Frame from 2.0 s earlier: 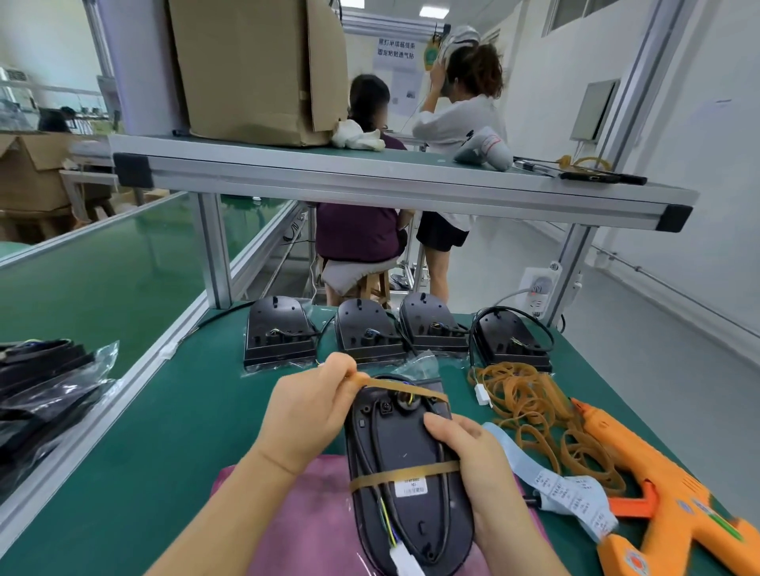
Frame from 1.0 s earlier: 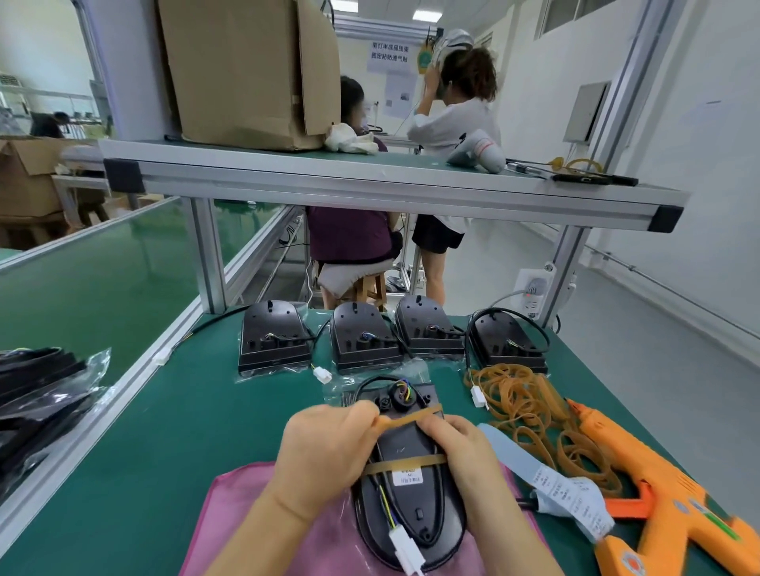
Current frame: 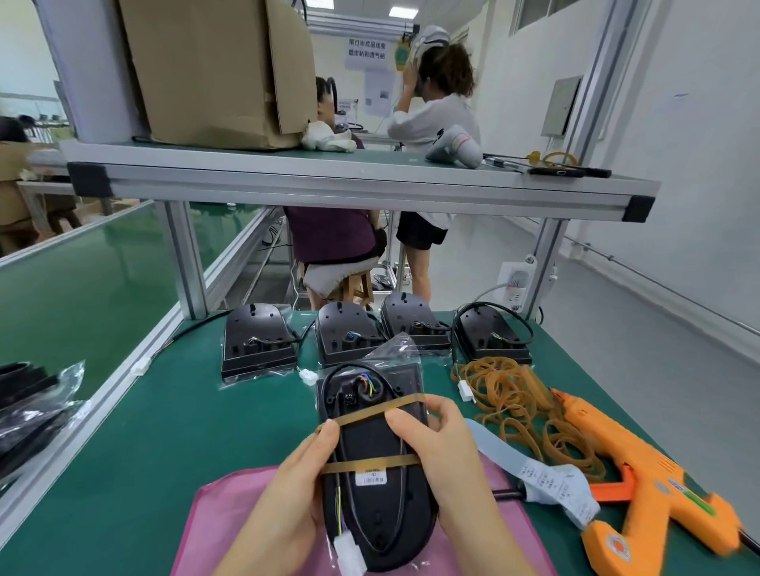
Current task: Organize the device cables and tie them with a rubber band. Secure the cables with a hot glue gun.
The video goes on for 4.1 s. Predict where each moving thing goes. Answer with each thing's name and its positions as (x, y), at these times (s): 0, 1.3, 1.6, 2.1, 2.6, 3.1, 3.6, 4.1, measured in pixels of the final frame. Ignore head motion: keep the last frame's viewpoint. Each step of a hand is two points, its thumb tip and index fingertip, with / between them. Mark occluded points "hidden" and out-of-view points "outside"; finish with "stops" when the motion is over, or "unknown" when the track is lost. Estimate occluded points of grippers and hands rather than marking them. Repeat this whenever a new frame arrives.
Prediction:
black device with cable: (374, 466) (370, 486) (372, 491) (372, 480) (349, 439) (334, 434) stops
tan rubber band: (378, 409) (366, 438) (368, 439) (367, 431) (342, 397) (329, 390) stops
orange hot glue gun: (644, 461) (639, 460) (641, 461) (660, 429) (504, 375) (460, 382) (461, 393) (458, 395)
left hand: (338, 420)/(364, 419) (352, 466)/(362, 468) (356, 469)/(362, 468) (355, 464)/(362, 462) (329, 421)/(338, 426) (317, 413)/(322, 418) stops
right hand: (386, 422)/(402, 401) (547, 409)/(536, 407) (548, 415)/(540, 418) (571, 385)/(550, 351) (487, 432)/(477, 421) (445, 441)/(449, 424) (442, 454)/(448, 434) (441, 455)/(445, 438)

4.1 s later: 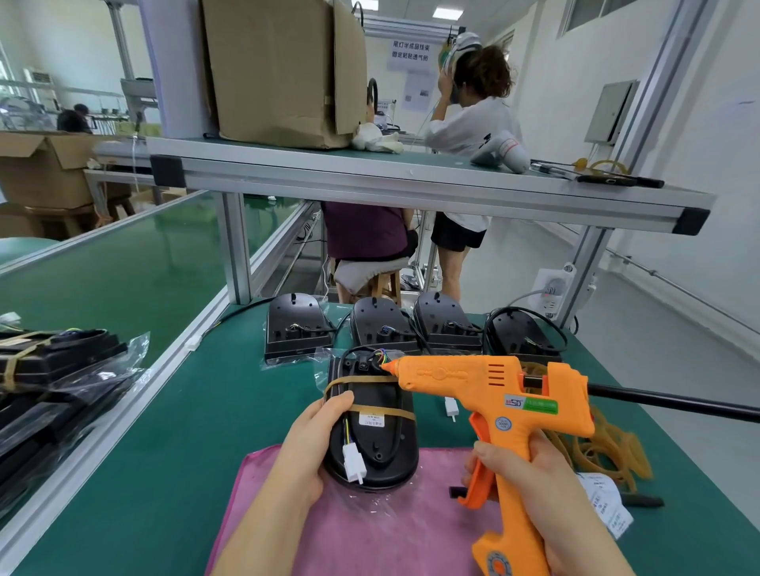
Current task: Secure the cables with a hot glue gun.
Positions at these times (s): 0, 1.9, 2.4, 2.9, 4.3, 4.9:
black device with cable: (370, 419) (377, 437) (377, 437) (376, 434) (327, 463) (175, 349)
tan rubber band: (365, 379) (377, 391) (378, 391) (375, 391) (362, 427) (215, 353)
orange hot glue gun: (495, 390) hidden (664, 454) (653, 458) (616, 424) (616, 424)
left hand: (355, 398)/(358, 405) (348, 406)/(354, 409) (352, 410)/(358, 411) (356, 410)/(365, 415) (316, 423)/(327, 437) (245, 396)/(235, 378)

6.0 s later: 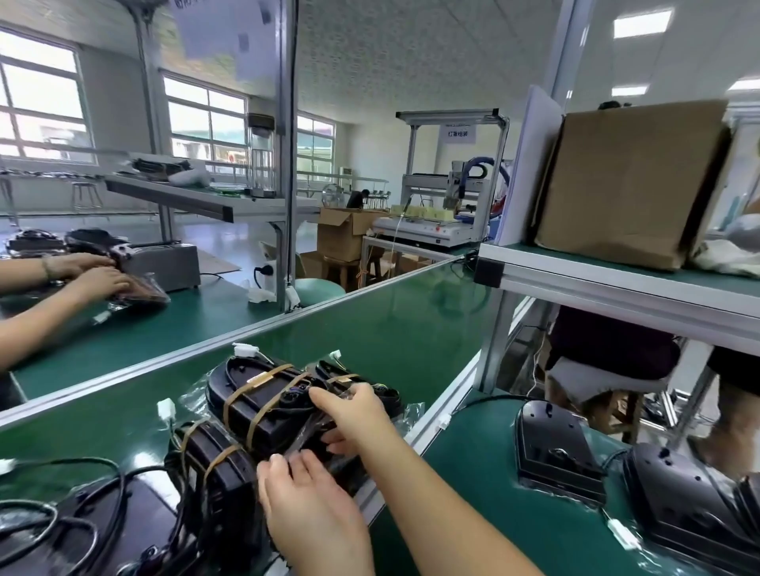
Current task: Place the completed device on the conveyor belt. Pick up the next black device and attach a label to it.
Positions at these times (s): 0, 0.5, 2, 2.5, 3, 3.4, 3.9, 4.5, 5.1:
black device with cable: (683, 501) (683, 501) (683, 510) (717, 548) outside outside outside outside outside
left hand: (285, 453)/(279, 452) (315, 472)/(329, 462) outside outside outside outside outside outside outside
right hand: (306, 390)/(329, 395) (342, 416)/(347, 403) (697, 529)/(709, 514) outside/(759, 570) outside outside outside outside outside

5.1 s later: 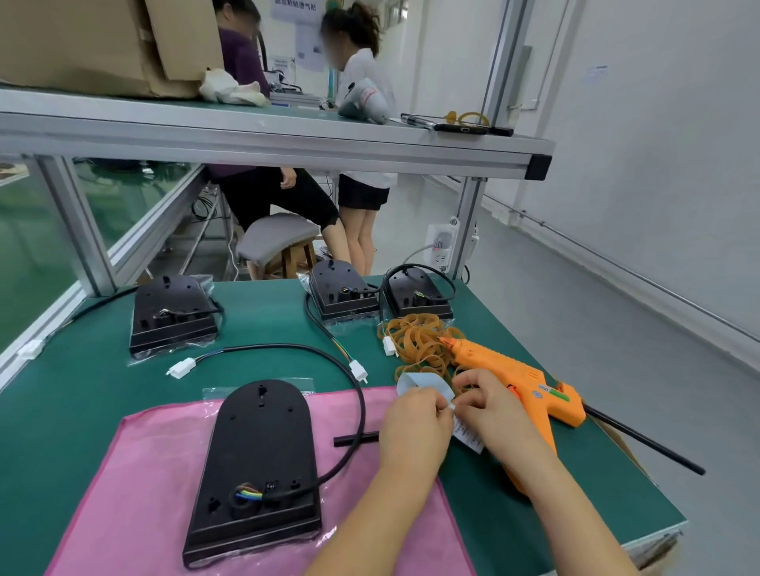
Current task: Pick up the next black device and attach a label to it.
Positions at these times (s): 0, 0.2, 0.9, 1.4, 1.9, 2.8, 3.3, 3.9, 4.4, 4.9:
small white label: hidden hidden (447, 404) hidden hidden (260, 418) (260, 428) stops
left hand: (446, 400)/(444, 404) (443, 410)/(446, 416) (437, 405)/(443, 412) (412, 386)/(413, 394) (352, 396)/(350, 405) (261, 407)/(253, 415) (258, 413)/(248, 426) (248, 410)/(243, 428) (257, 408)/(247, 405) (245, 413)/(251, 416)
right hand: (460, 408)/(450, 386) (460, 411)/(448, 392) (448, 413)/(438, 394) (468, 413)/(456, 397) (363, 371)/(360, 400) (268, 413)/(269, 424) (271, 415)/(274, 424) (272, 414)/(287, 423) (268, 416)/(280, 411) (323, 433)/(339, 447)

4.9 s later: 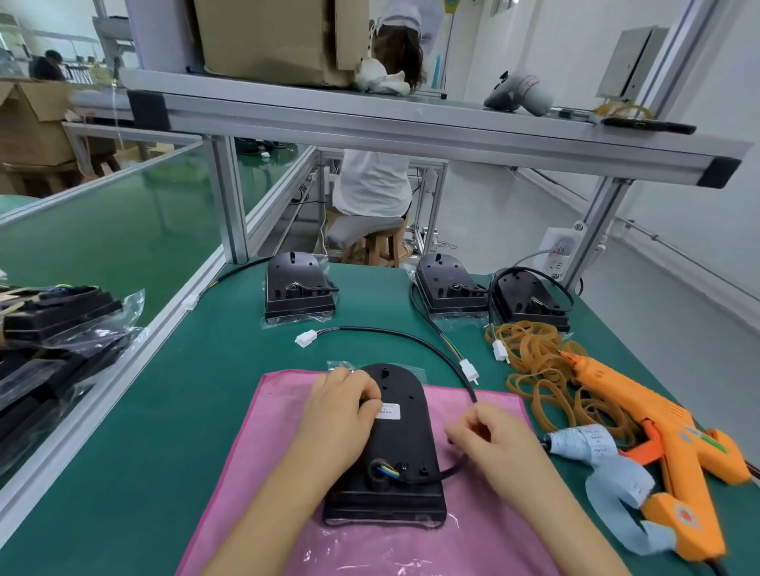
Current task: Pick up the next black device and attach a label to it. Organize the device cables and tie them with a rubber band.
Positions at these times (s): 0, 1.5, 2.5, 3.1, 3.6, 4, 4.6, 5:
black device with cable: (386, 445) (384, 444) (410, 405) (413, 432) (423, 414) (414, 416) (404, 418) (413, 385)
small white label: (388, 411) (387, 411) (419, 380) (412, 402) (423, 386) (413, 388) (412, 388) (423, 353)
left hand: (373, 391)/(379, 395) (339, 404)/(347, 403) (381, 400)/(375, 370) (426, 320)/(428, 315) (401, 311)/(385, 314) (396, 294)/(383, 301) (394, 299)/(380, 306) (408, 317)/(395, 347)
right hand: (447, 427)/(464, 444) (408, 430)/(417, 423) (439, 376)/(422, 372) (425, 395)/(420, 392) (450, 370)/(429, 383) (446, 368)/(425, 382) (420, 394)/(420, 383) (436, 354)/(414, 356)

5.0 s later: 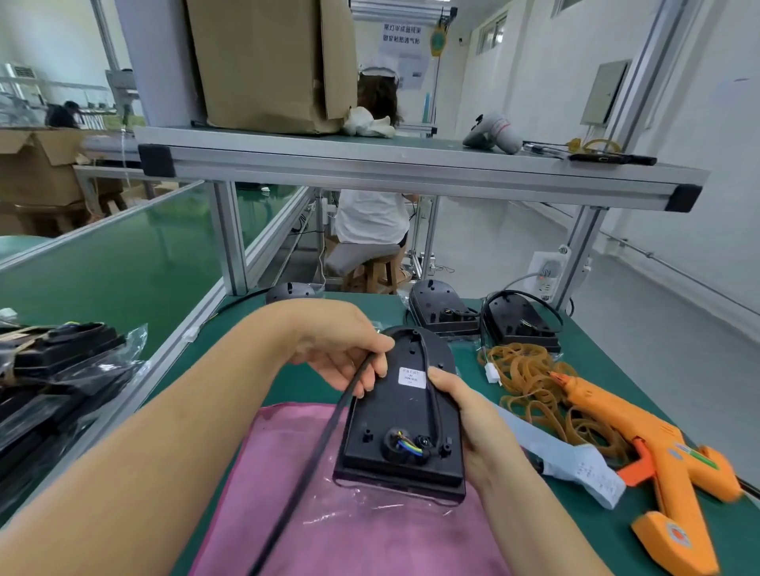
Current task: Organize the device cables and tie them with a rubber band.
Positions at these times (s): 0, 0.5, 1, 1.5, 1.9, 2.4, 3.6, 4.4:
black device with cable: (404, 410) (405, 403) (410, 383) (388, 357) (390, 354) (389, 353) (376, 345) (370, 333)
small white label: (412, 378) (413, 371) (417, 353) (390, 332) (393, 330) (392, 328) (373, 318) (367, 306)
left hand: (396, 343)/(383, 372) (396, 370)/(386, 384) (403, 388)/(400, 389) (385, 366)/(364, 372) (386, 366)/(357, 357) (381, 369)/(374, 358) (364, 353)/(362, 357) (356, 346)/(359, 342)
right hand: (423, 378)/(404, 380) (424, 369)/(405, 374) (426, 351)/(411, 357) (412, 410)/(405, 377) (415, 418)/(410, 374) (411, 404)/(408, 373) (417, 395)/(419, 364) (464, 365)/(448, 359)

